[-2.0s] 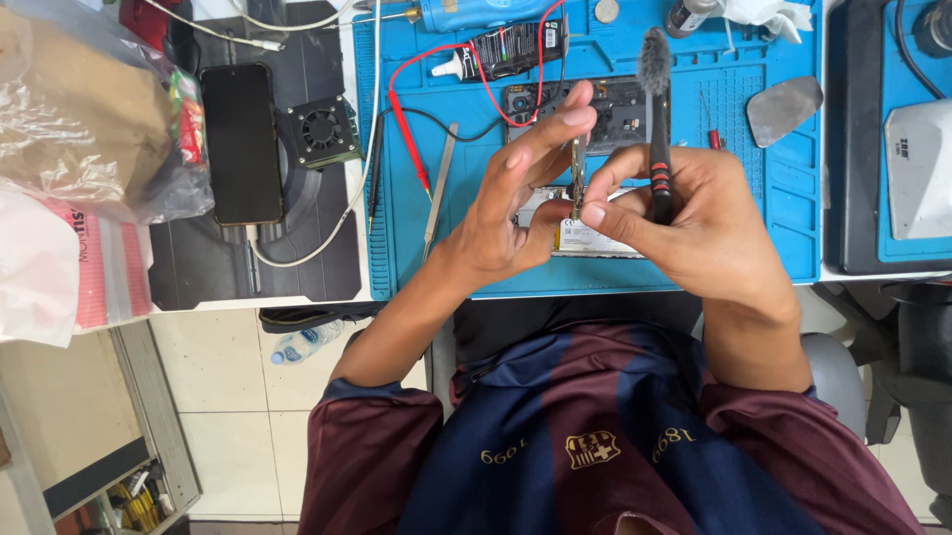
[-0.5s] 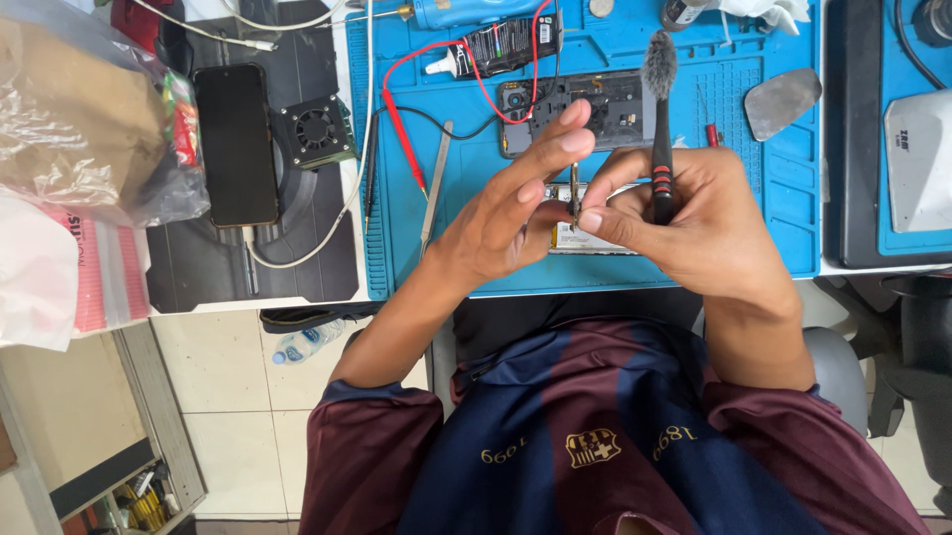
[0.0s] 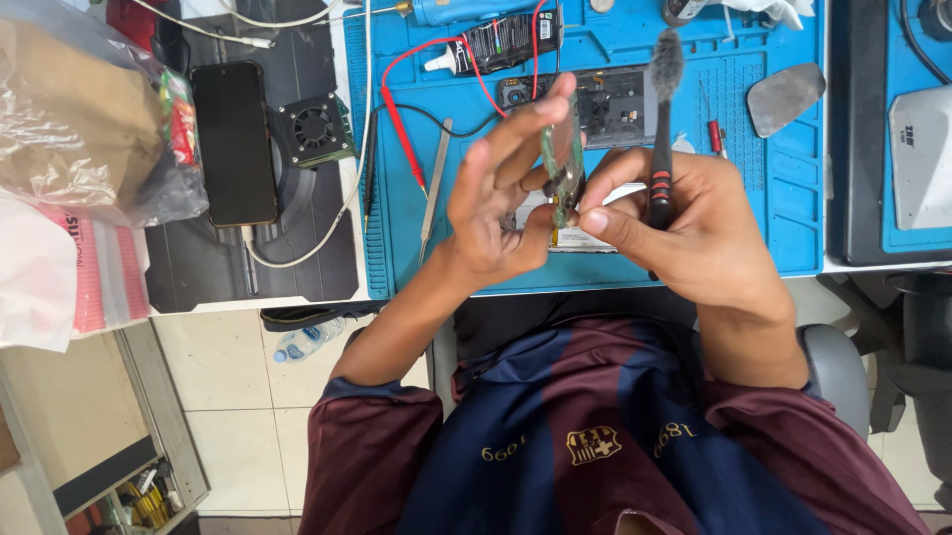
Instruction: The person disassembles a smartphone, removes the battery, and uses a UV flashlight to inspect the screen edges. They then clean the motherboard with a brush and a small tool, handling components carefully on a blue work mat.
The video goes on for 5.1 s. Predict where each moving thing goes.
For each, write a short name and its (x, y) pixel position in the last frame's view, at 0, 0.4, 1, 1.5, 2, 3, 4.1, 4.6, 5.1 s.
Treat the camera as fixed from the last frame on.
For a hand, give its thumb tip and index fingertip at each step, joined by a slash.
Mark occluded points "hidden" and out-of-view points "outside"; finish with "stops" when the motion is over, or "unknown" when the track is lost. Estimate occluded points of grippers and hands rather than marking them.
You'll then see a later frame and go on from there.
green phone motherboard: (564, 160) (564, 159) (567, 157) (571, 174) (578, 184) (581, 181) (576, 153) (557, 90) (563, 108)
black and red toothbrush: (662, 149) (709, 158) (677, 201) (684, 185) (681, 158) (653, 152) (657, 132) (680, 85) (643, 148)
left hand: (560, 193)/(484, 148) (563, 199)/(445, 93) (564, 194)/(463, 110) (573, 207)/(506, 195) (579, 201)/(538, 209) (585, 203)/(536, 206) (583, 180)/(529, 170) (553, 142)/(543, 54) (567, 174)/(505, 51)
right hand: (588, 219)/(595, 215) (598, 224)/(608, 207) (577, 229)/(585, 205) (592, 243)/(590, 213) (590, 223)/(597, 207) (595, 220)/(603, 208) (605, 178)/(606, 175) (629, 101)/(634, 108) (637, 182)/(631, 144)

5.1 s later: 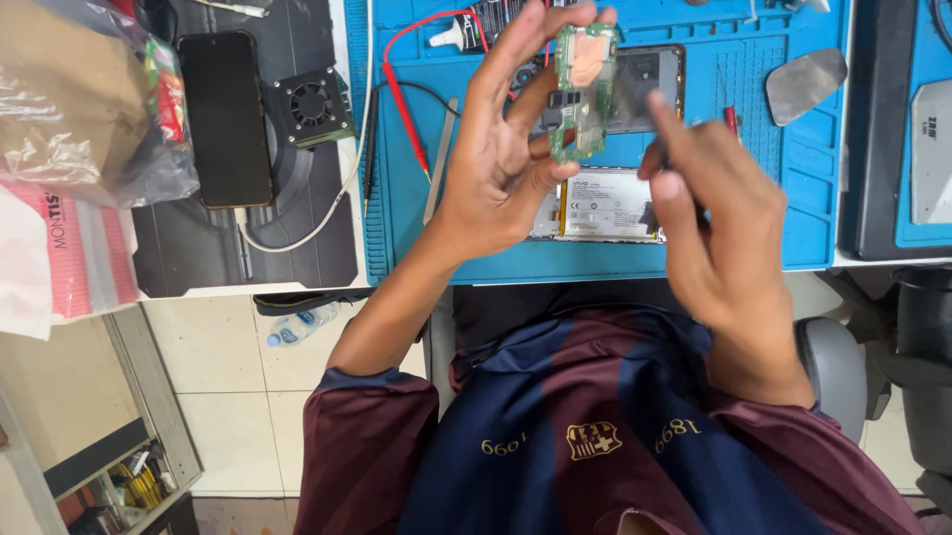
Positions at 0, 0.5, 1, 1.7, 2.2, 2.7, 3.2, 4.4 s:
green phone motherboard: (583, 92) (577, 103) (587, 122) (597, 114) (594, 122) (603, 121) (607, 120) (603, 144)
black and red toothbrush: (665, 137) (654, 203) (665, 195) (688, 183) (680, 181) (694, 164) (689, 179) (686, 196)
left hand: (584, 164)/(522, 29) (580, 174)/(541, 49) (580, 174)/(554, 69) (590, 176)/(571, 66) (585, 180)/(563, 66) (581, 186)/(564, 57) (588, 177)/(575, 62) (593, 194)/(606, 111)
right hand: (657, 174)/(653, 133) (641, 214)/(617, 176) (649, 219)/(617, 179) (662, 210)/(640, 167) (650, 207)/(630, 165) (649, 196)/(635, 151) (656, 210)/(638, 163) (657, 182)/(625, 137)

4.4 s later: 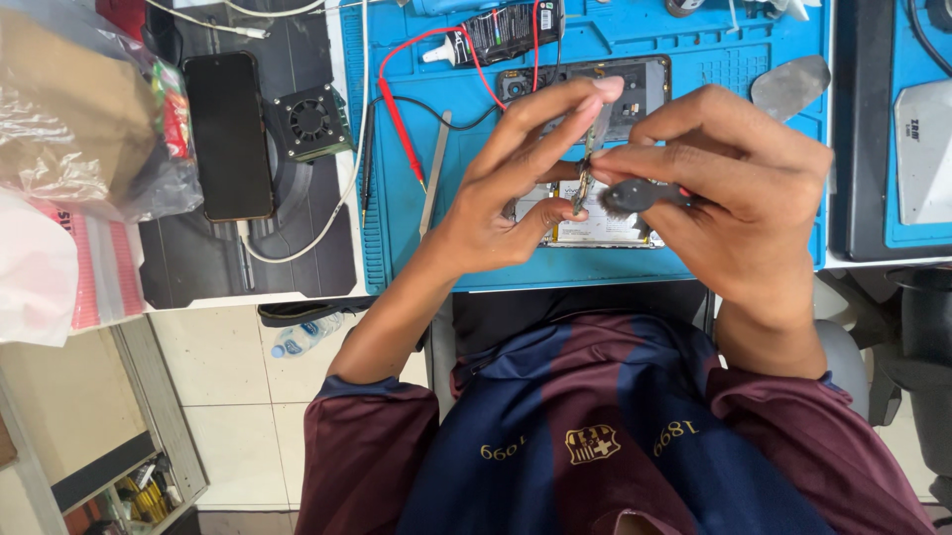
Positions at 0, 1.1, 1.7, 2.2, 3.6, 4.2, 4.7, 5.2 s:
green phone motherboard: (589, 149) (600, 170) (589, 150) (563, 110) (521, 110) (530, 103) (508, 90) (516, 92)
black and red toothbrush: (669, 198) (661, 159) (654, 123) (612, 63) (608, 144) (602, 152) hidden hidden
left hand: (583, 198)/(590, 117) (595, 216)/(610, 152) (586, 206)/(573, 88) (566, 153)/(548, 56) (483, 171)/(530, 46) (486, 154)/(536, 46) (467, 137)/(508, 42) (475, 132)/(519, 46)
right hand: (643, 185)/(608, 142) (622, 174)/(632, 139) (601, 145)/(622, 123) (580, 98)/(595, 97) (595, 147)/(575, 109) (601, 162)/(574, 127) unknown

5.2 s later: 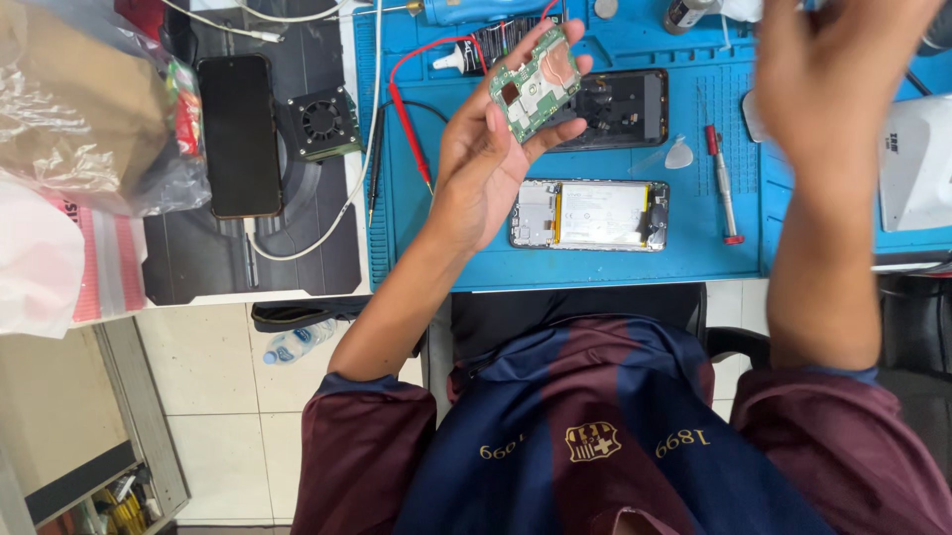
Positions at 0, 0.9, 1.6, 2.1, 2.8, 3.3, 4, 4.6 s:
green phone motherboard: (535, 83) (546, 84) (548, 87) (547, 79) (531, 69) (527, 80) (544, 82) (577, 95)
black and red toothbrush: hidden (617, 133) (615, 134) (593, 150) (608, 157) (613, 155) (668, 97) (683, 73)
left hand: (498, 118)/(537, 43) (510, 138)/(543, 36) (510, 142)/(548, 45) (519, 144)/(542, 38) (510, 134)/(523, 27) (503, 136)/(514, 29) (521, 141)/(511, 17) (518, 99)/(543, 55)

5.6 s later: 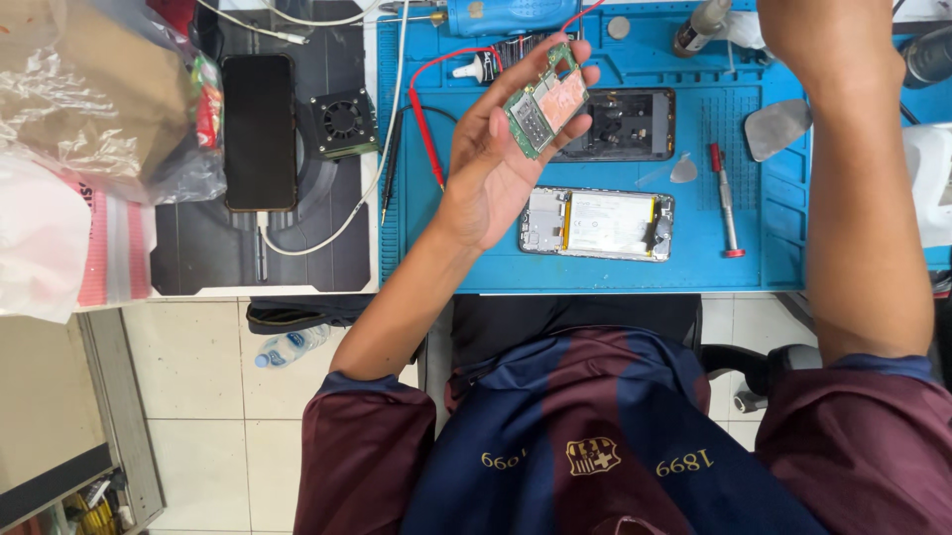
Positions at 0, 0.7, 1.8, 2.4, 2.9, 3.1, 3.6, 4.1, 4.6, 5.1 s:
green phone motherboard: (547, 101) (555, 93) (564, 107) (571, 121) (565, 109) (574, 126) (570, 116) (561, 105) (583, 123) (569, 110)
left hand: (497, 121)/(554, 55) (512, 123)/(551, 40) (524, 163)/(563, 57) (524, 174)/(572, 65) (517, 159)/(572, 63) (523, 172)/(583, 73) (519, 164)/(573, 62) (515, 147)/(558, 54) (541, 174)/(577, 64) (529, 162)/(563, 60)
right hand: outside (796, 24)/(789, 24) (613, 210)/(595, 171) (618, 197)/(603, 155) (630, 199)/(612, 158) (621, 197)/(603, 155) (617, 206)/(602, 164) stops

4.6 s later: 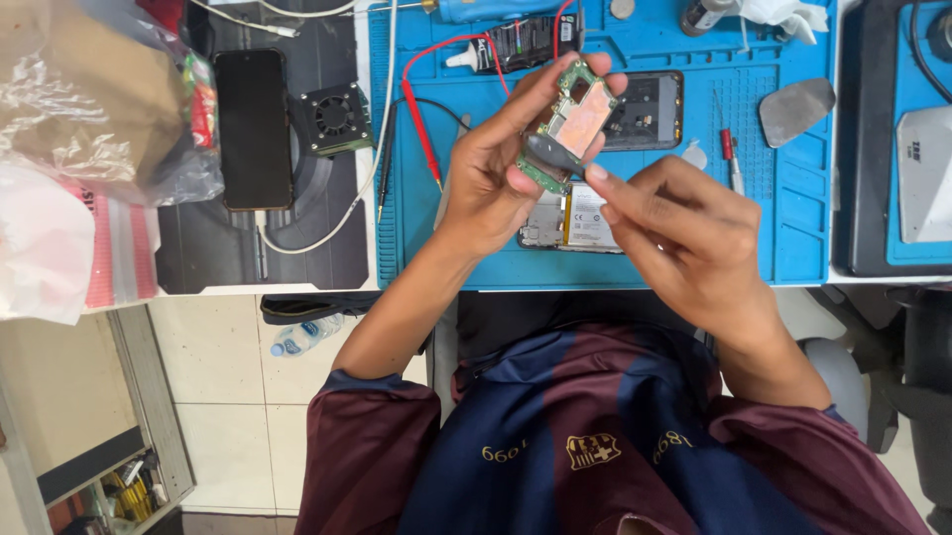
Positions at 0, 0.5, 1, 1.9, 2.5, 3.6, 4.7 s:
green phone motherboard: (570, 125) (556, 111) (555, 116) (542, 117) (557, 135) (544, 112) (541, 121)
black and red toothbrush: (625, 190) (618, 200) (611, 198) (660, 158) (669, 100) (686, 140) (611, 230)
left hand: (523, 183)/(565, 59) (512, 169)/(551, 55) (522, 183)/(549, 59) (485, 169)/(539, 70) (496, 177)/(558, 83) (480, 154)/(540, 38) (497, 181)/(536, 53)
right hand: (611, 206)/(598, 164) (613, 208)/(597, 167) (599, 221)/(584, 181) (649, 179)/(640, 141) (657, 136)/(651, 93) (658, 175)/(659, 131) (605, 244)/(582, 206)

